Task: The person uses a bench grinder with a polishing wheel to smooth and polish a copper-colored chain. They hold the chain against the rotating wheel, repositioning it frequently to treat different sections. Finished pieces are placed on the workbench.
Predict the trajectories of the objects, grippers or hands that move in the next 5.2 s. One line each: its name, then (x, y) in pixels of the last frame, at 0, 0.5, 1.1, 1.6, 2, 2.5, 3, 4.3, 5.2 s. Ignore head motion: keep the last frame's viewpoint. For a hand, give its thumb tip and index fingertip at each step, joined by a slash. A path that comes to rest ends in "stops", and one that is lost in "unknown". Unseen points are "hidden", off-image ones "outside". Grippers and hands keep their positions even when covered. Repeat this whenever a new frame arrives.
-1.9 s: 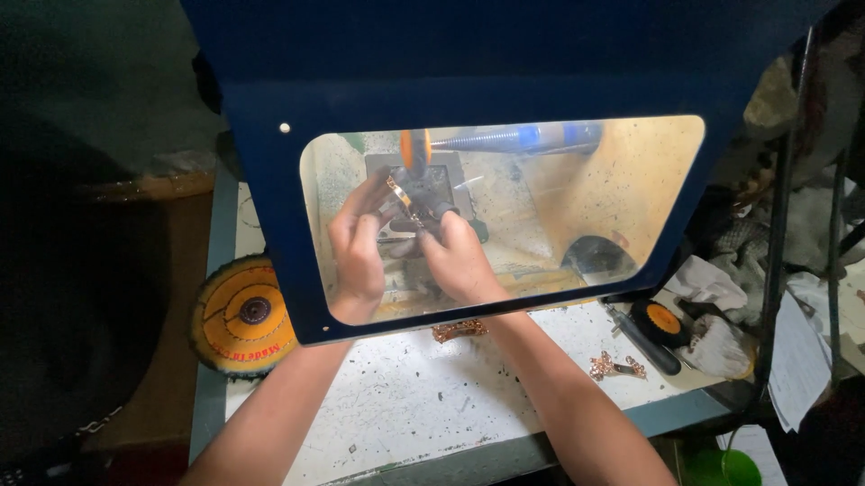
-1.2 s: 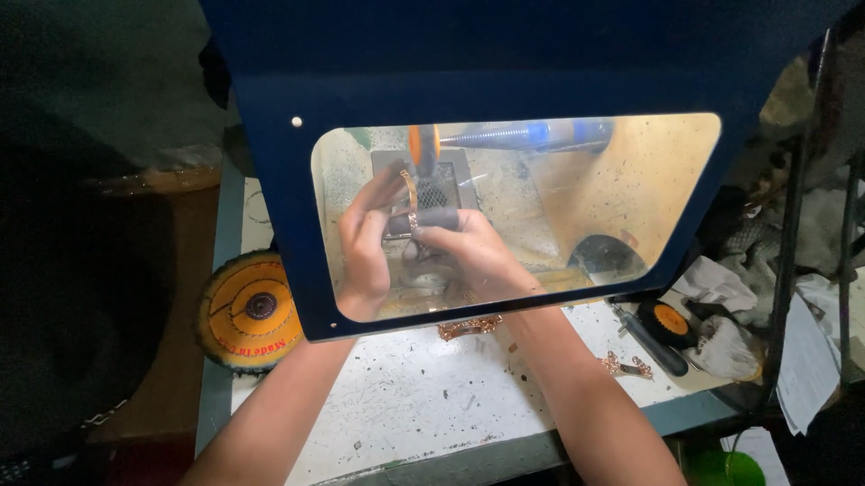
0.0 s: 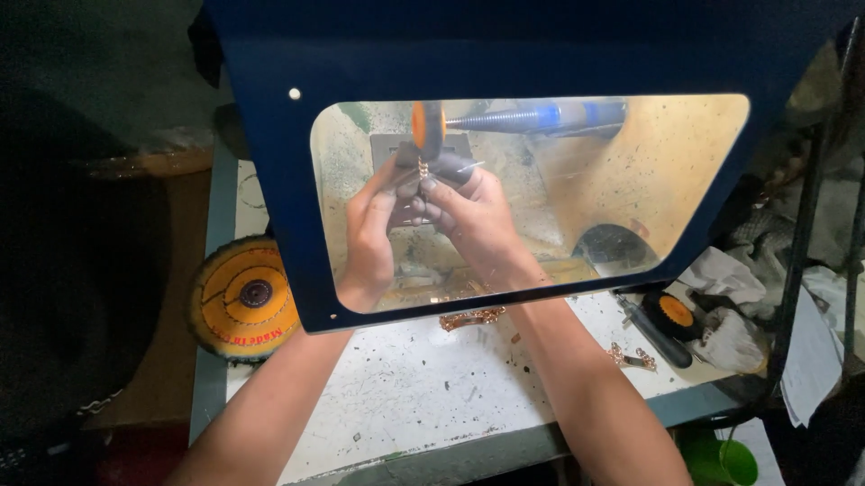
left hand: (395, 185)/(418, 144) (401, 187)/(419, 149) (397, 193)/(417, 147) (391, 195)/(411, 148) (391, 195)/(413, 148) (397, 199)/(418, 146) (397, 202)/(415, 150) (410, 206)/(423, 157) (414, 216)/(426, 162)

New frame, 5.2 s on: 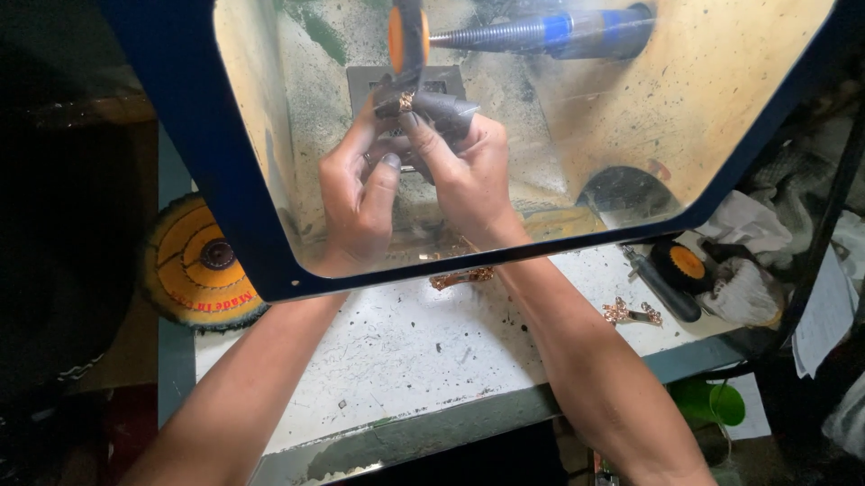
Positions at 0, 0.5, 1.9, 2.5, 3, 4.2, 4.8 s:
copper chain bracelet with plate: (406, 103) (405, 97) (396, 123) (397, 141) (398, 136) (416, 316) (435, 380)
left hand: (393, 157)/(406, 88) (397, 156)/(398, 80) (350, 128)/(358, 72) (383, 114)/(357, 78) (385, 111)/(356, 77) (349, 295)/(336, 280) (365, 382)/(359, 354)
right hand: (404, 121)/(394, 102) (405, 105)/(392, 93) (391, 149)/(396, 164) (420, 194)/(420, 204) (434, 169)/(424, 181) (499, 337)/(479, 347) (512, 378)/(514, 408)

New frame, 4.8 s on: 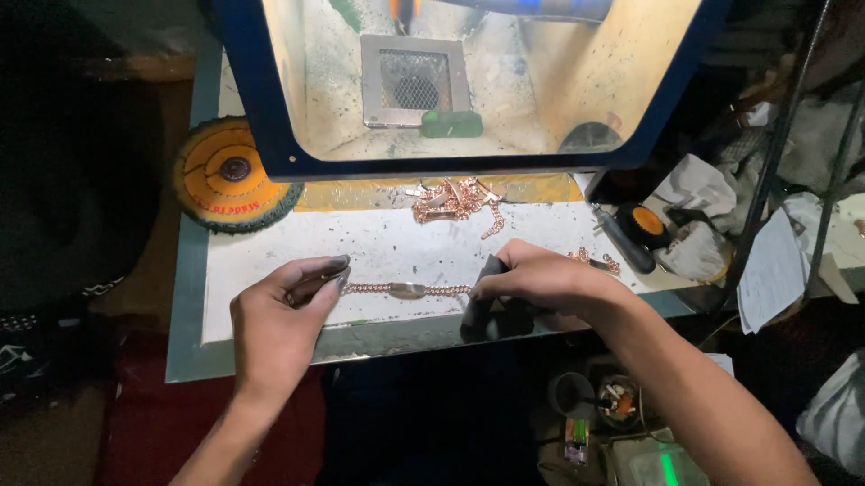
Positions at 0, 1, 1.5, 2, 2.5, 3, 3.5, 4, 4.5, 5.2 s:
copper chain bracelet with plate: (406, 290) (410, 285) (436, 281) (373, 285) (235, 291) (270, 303) (286, 297) stops
copper chain bracelet with plate: hidden hidden hidden hidden hidden hidden (441, 213) (415, 149) (390, 90) (385, 98)
green polishing compound bar: (451, 124) (451, 124) (451, 124) (451, 124) (451, 124) (451, 124) (451, 124) (451, 124) (434, 124) (407, 81)
left hand: (345, 283)/(343, 261) (338, 302)/(341, 283) (346, 303)/(349, 284) (354, 310)/(355, 298) (213, 305)/(216, 296) (239, 312)/(242, 278) (305, 313)/(314, 271) (412, 161)/(417, 145) (388, 91)/(388, 84) (382, 102)/(383, 91)
right hand: (473, 297)/(472, 323) (440, 288)/(451, 270) (464, 288)/(474, 261) (406, 303)/(410, 286) (329, 305)/(301, 274) (453, 229)/(448, 193) (451, 224)/(450, 196) (421, 154)/(425, 100) (449, 140)/(453, 127) (397, 65)/(429, 15)

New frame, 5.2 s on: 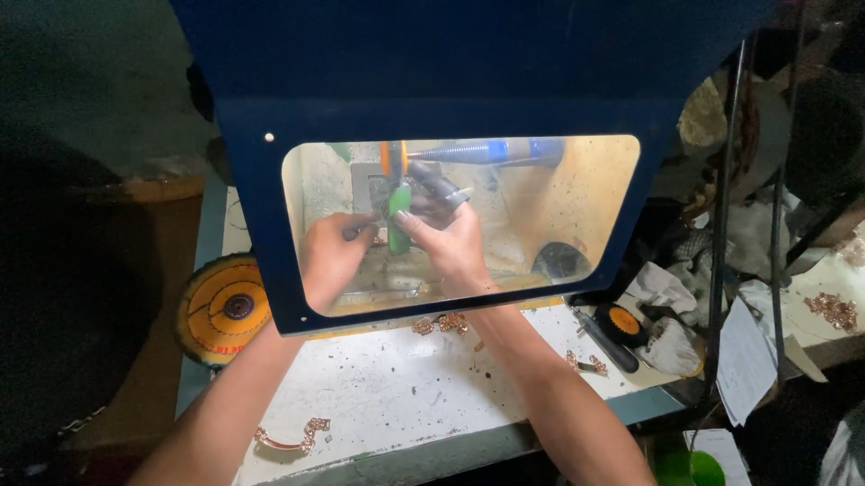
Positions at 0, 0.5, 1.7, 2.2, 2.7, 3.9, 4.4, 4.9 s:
copper chain bracelet with plate: (377, 224) (378, 224) (402, 233) (403, 228) (400, 219) (404, 196) stops
left hand: (374, 229)/(375, 217) (372, 229)/(373, 215) (391, 230)/(388, 219) (384, 219)/(385, 211) (386, 221)/(380, 206) (394, 172)/(380, 165) (379, 178)/(361, 157) (369, 179)/(360, 160)
right hand: (390, 210)/(415, 165) (400, 213)/(427, 169) (401, 234)/(391, 216) (408, 238)/(401, 214) (413, 220)/(404, 229) (412, 203)/(399, 193) (407, 201)/(403, 209) (400, 195)/(400, 210)

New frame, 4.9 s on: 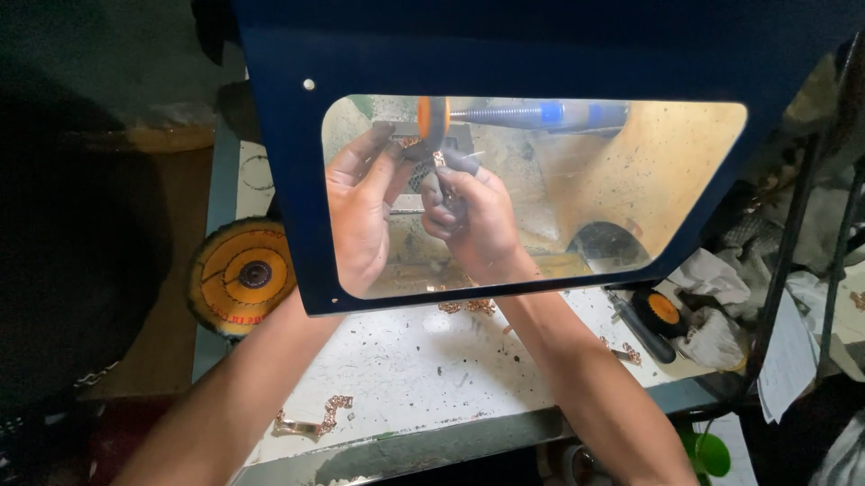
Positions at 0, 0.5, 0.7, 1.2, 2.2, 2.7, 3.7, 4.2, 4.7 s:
left hand: (403, 141)/(392, 117) (398, 140)/(389, 114) (397, 141)/(386, 115) (402, 143)/(393, 121) (407, 145)/(401, 130) (392, 145)/(386, 128) (396, 145)/(388, 126) (411, 151)/(405, 133) (398, 150)/(404, 133)
right hand: (438, 161)/(438, 179) (427, 160)/(435, 181) (424, 158)/(432, 184) (431, 162)/(444, 193) (450, 189)/(430, 153) (436, 176)/(426, 160) (438, 170)/(444, 175) (454, 187)/(437, 155) (448, 185)/(433, 153)

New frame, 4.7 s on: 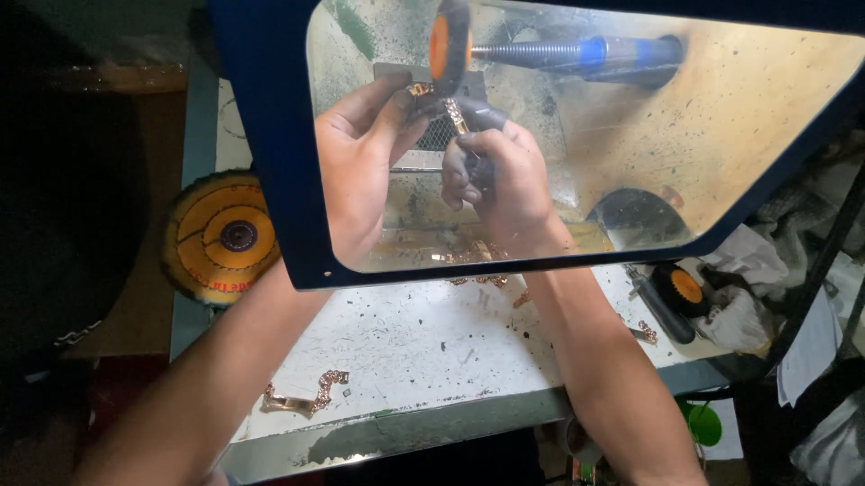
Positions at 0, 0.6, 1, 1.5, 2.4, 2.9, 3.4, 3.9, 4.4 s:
copper chain bracelet with plate: (457, 117) (455, 134) (444, 130) (464, 120) (456, 108) (450, 111) (449, 108) (455, 110) (471, 130)
left hand: (408, 94)/(415, 74) (404, 105)/(418, 99) (423, 102)/(419, 83) (442, 91)/(435, 70) (424, 86)/(422, 70) (421, 90)/(415, 84) (422, 86)/(415, 80) (427, 90)/(415, 80) (443, 106)/(435, 92)
right hand: (464, 140)/(447, 101) (473, 148)/(455, 136) (455, 149)/(444, 151) (478, 130)/(473, 151) (460, 121)/(451, 108) (449, 125)/(437, 102) (448, 117)/(434, 103) (454, 124)/(453, 122) (478, 156)/(463, 113)

